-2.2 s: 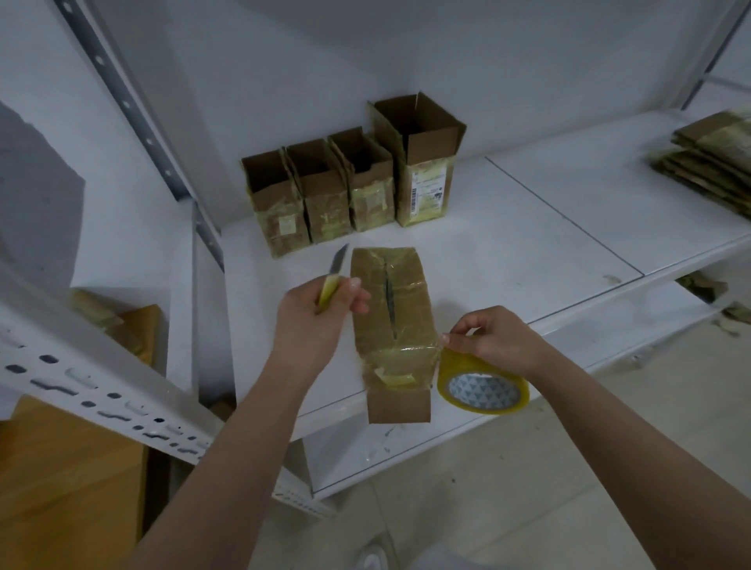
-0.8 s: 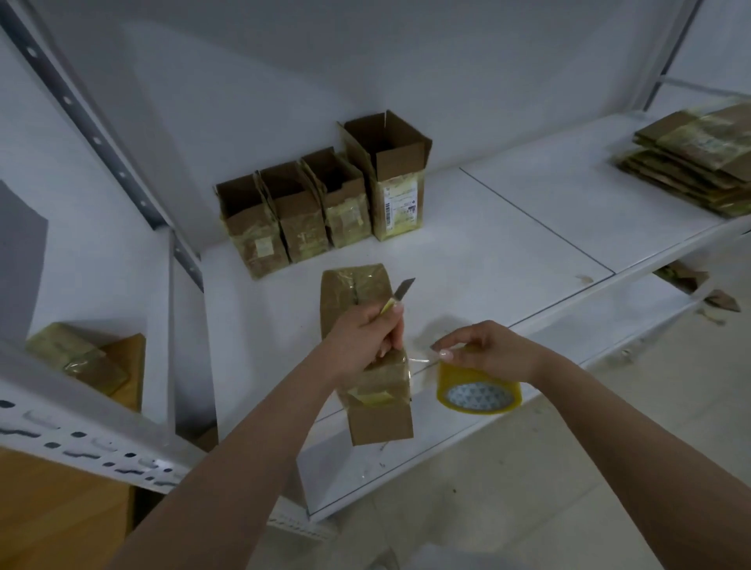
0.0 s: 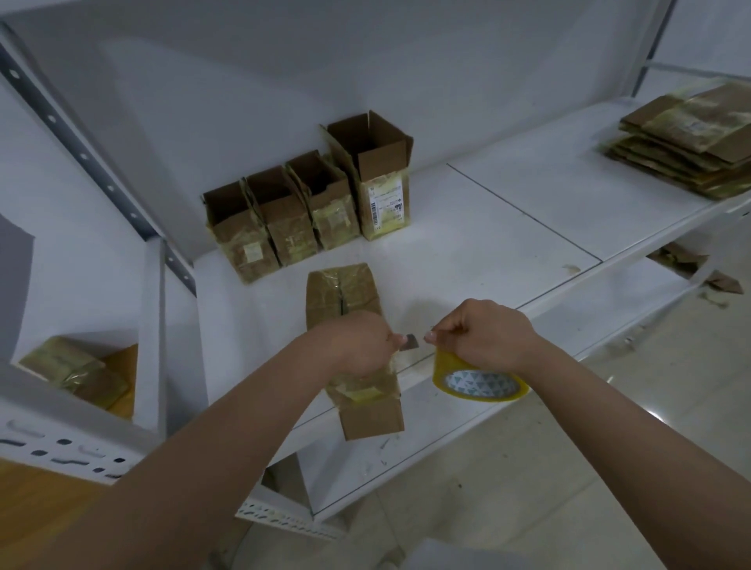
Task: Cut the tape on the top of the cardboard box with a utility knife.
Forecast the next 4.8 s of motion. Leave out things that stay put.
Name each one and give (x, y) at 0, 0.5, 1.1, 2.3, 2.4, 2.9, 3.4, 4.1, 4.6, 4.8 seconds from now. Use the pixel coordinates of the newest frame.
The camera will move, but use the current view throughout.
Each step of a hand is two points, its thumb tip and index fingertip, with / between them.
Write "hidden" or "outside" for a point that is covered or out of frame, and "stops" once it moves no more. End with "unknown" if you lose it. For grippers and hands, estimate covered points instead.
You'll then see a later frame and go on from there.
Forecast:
small taped cardboard box: (353, 349) (354, 351) (353, 350) (353, 319) (355, 339) (325, 356) (329, 349) stops
yellow utility knife: (393, 344) (374, 315) (380, 315) (376, 303) (365, 326) (298, 350) (289, 321) (261, 345) (250, 374) (263, 376)
roll of yellowish packing tape: (481, 376) (473, 388) (480, 392) (478, 350) (478, 350) (432, 355) (419, 363) (409, 355) (438, 351) (441, 359)
left hand: (405, 333)/(380, 369) (397, 318)/(375, 342) (400, 341)/(373, 337) (395, 310)/(385, 286) (383, 340)/(389, 306) (323, 383)/(332, 357) (324, 301)/(335, 313) (287, 329)/(285, 355) (265, 359)/(270, 388) (278, 362)/(285, 388)
right hand: (423, 328)/(421, 337) (425, 334)/(424, 346) (443, 337)/(439, 350) (453, 287)/(443, 298) (449, 286)/(439, 297) (396, 292)/(384, 302) (371, 303)/(360, 312) (366, 317)/(366, 313) (370, 322)/(395, 326) (376, 332)/(399, 336)

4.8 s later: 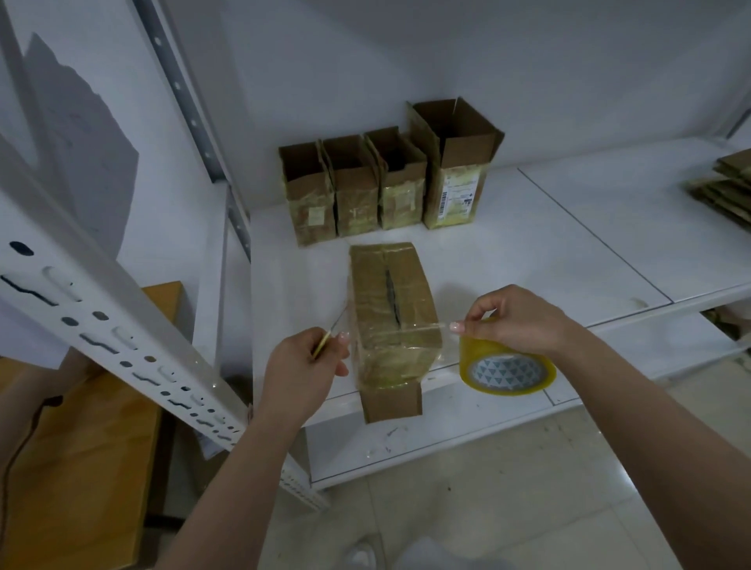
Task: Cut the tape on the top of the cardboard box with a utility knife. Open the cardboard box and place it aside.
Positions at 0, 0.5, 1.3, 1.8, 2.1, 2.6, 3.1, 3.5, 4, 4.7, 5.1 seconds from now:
small taped cardboard box: (394, 327) (394, 327) (392, 330) (396, 332) (395, 332) (402, 334) (395, 331) (390, 328) (390, 328) (390, 328) (420, 299)
yellow utility knife: (324, 340) (335, 346) (424, 293) (433, 300) (441, 329) (442, 321) (435, 312) (440, 287) (457, 286) (365, 325) (316, 346)
roll of yellowish packing tape: (507, 364) (487, 373) (485, 375) (506, 387) (527, 371) (537, 382) (534, 387) (526, 356) (505, 299) (497, 300) (503, 300)
left hand: (341, 329)/(343, 356) (355, 334)/(360, 366) (450, 285)/(446, 320) (443, 292)/(437, 324) (450, 323)/(437, 350) (452, 320)/(446, 346) (452, 337)/(428, 305) (496, 282)/(460, 280) (488, 290)/(488, 305) (327, 308)/(312, 300) (399, 305)/(408, 295)
right hand: (445, 322)/(464, 331) (434, 330)/(449, 338) (436, 331)/(445, 339) (462, 347)/(460, 347) (479, 320)/(473, 328) (497, 322)/(490, 336) (498, 326)/(494, 340) (506, 290)/(492, 299) (502, 270)/(498, 257) (464, 296)/(468, 278) (441, 307)/(444, 288)

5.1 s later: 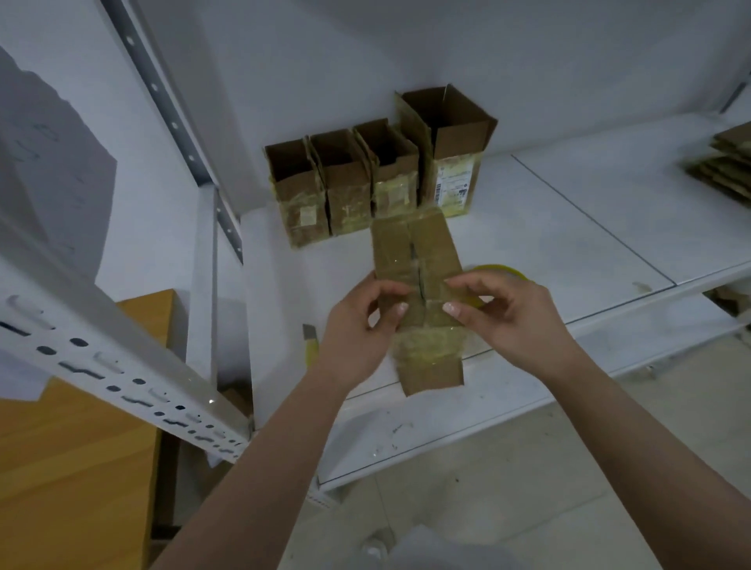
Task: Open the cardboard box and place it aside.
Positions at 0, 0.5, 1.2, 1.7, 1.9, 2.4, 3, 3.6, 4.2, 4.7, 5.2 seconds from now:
small taped cardboard box: (420, 299) (438, 312) (435, 320) (445, 333) (447, 328) (466, 326) (492, 327) (448, 313) (439, 277) (411, 317) (410, 319)
left hand: (399, 305)/(407, 295) (439, 341)/(432, 318) (411, 274)/(434, 264) (451, 277)/(453, 265) (425, 254)/(435, 256) (441, 251)/(448, 252) (492, 267)/(490, 261) (432, 230)/(439, 259) (421, 270)/(423, 249) (402, 310)/(393, 284) (399, 337)/(397, 313)
right hand: (442, 306)/(444, 286) (453, 348)/(460, 315) (472, 306)/(472, 284) (476, 302)/(475, 280) (527, 263)/(495, 246) (512, 275)/(500, 249) (505, 274)/(504, 256) (523, 308)/(528, 219) (464, 232)/(484, 246) (428, 322)/(433, 305) (427, 341)/(432, 308)

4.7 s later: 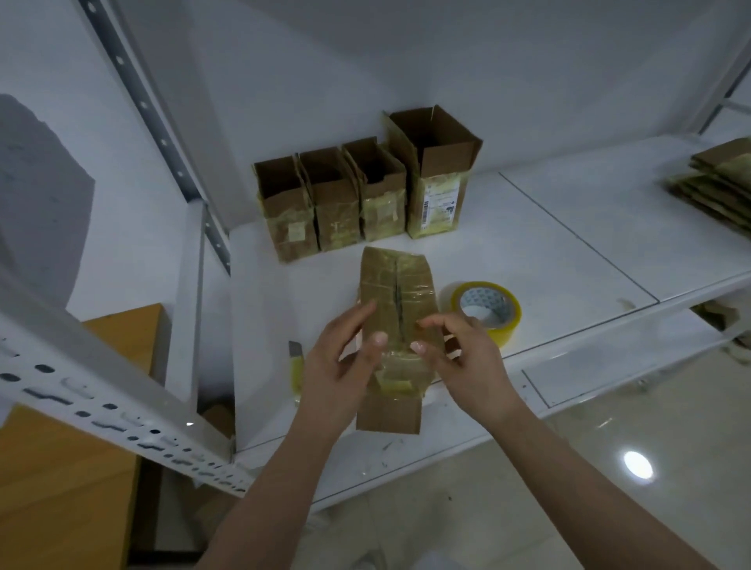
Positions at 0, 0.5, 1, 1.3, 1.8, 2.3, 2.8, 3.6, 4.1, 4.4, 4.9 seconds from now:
small taped cardboard box: (394, 336) (395, 338) (414, 332) (424, 354) (419, 350) (429, 354) (435, 356) (460, 347) (454, 275) (500, 290) (600, 262)
left hand: (384, 330)/(377, 303) (383, 356)/(381, 331) (385, 315)/(397, 288) (404, 289)/(417, 274) (398, 276)/(407, 276) (396, 265)/(407, 273) (427, 288)/(431, 279) (436, 270)/(452, 259) (393, 160)/(433, 176) (458, 193)/(435, 190) (577, 289)/(567, 305)
right hand: (411, 341)/(417, 323) (410, 360)/(416, 326) (429, 319)/(437, 291) (450, 302)/(445, 287) (476, 273)/(449, 270) (479, 276)/(461, 255) (470, 291)/(454, 271) (486, 271)/(480, 257) (484, 365)/(504, 311) (577, 310)/(580, 320) (695, 270)/(693, 287)

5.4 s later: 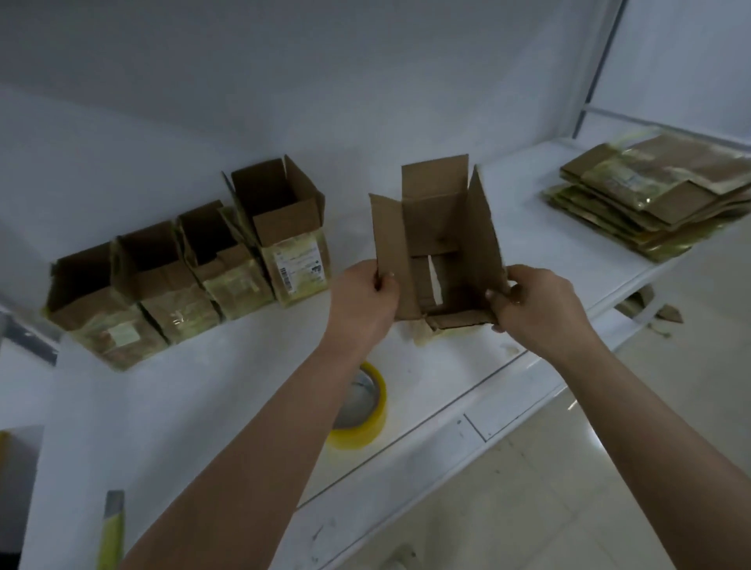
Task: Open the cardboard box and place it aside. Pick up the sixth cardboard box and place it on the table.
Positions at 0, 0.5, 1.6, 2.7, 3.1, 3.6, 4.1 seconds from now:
small taped cardboard box: (438, 251) (407, 256) (355, 219) stops
large Eiio printed cardboard box: (657, 174) (657, 174) (657, 174) (657, 174) (662, 169) (651, 180) (676, 160)
left hand: (379, 275)/(375, 297) (324, 219)/(315, 205) (302, 201)/(296, 181) (658, 183)/(642, 181) (652, 181)/(612, 172) (647, 207)/(599, 208) (659, 201)/(617, 194)
right hand: (489, 290)/(489, 288) (444, 253)/(444, 262) (382, 212)/(392, 208) (710, 189)/(705, 189) (724, 157)/(731, 148) (693, 147)/(729, 144) (723, 128)/outside

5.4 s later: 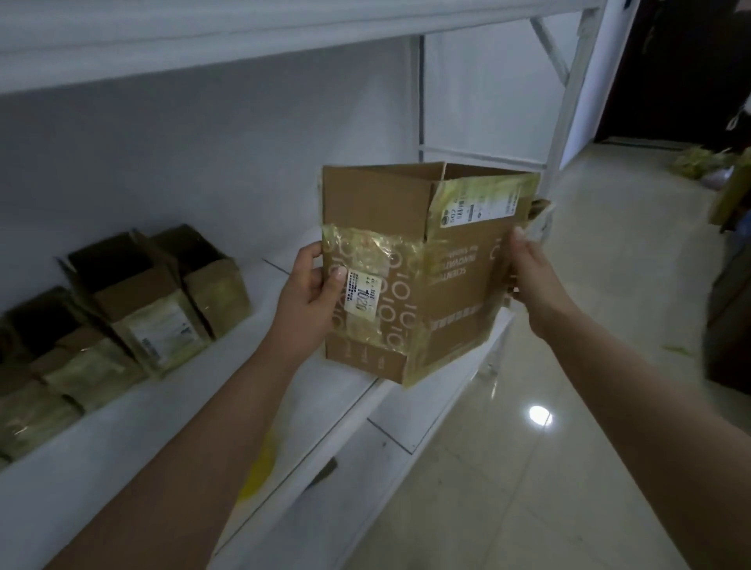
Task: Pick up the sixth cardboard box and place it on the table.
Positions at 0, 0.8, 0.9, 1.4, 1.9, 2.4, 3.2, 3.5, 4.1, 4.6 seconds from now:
large Eiio printed cardboard box: (422, 273) (239, 370) (203, 399) (194, 435) (190, 433) (213, 412) (216, 434) (211, 437) (186, 450) (187, 450)
left hand: (340, 269)/(336, 249) outside outside outside outside outside outside outside outside outside/(13, 410)
right hand: (515, 224)/(499, 238) (202, 363)/(128, 428) (136, 410)/(38, 487) (138, 458)/(47, 523) (141, 427)/(88, 470) (124, 406)/(113, 410) (130, 413)/(105, 403) (119, 402)/(96, 406) (97, 429)/(93, 410) (88, 432)/(86, 414)

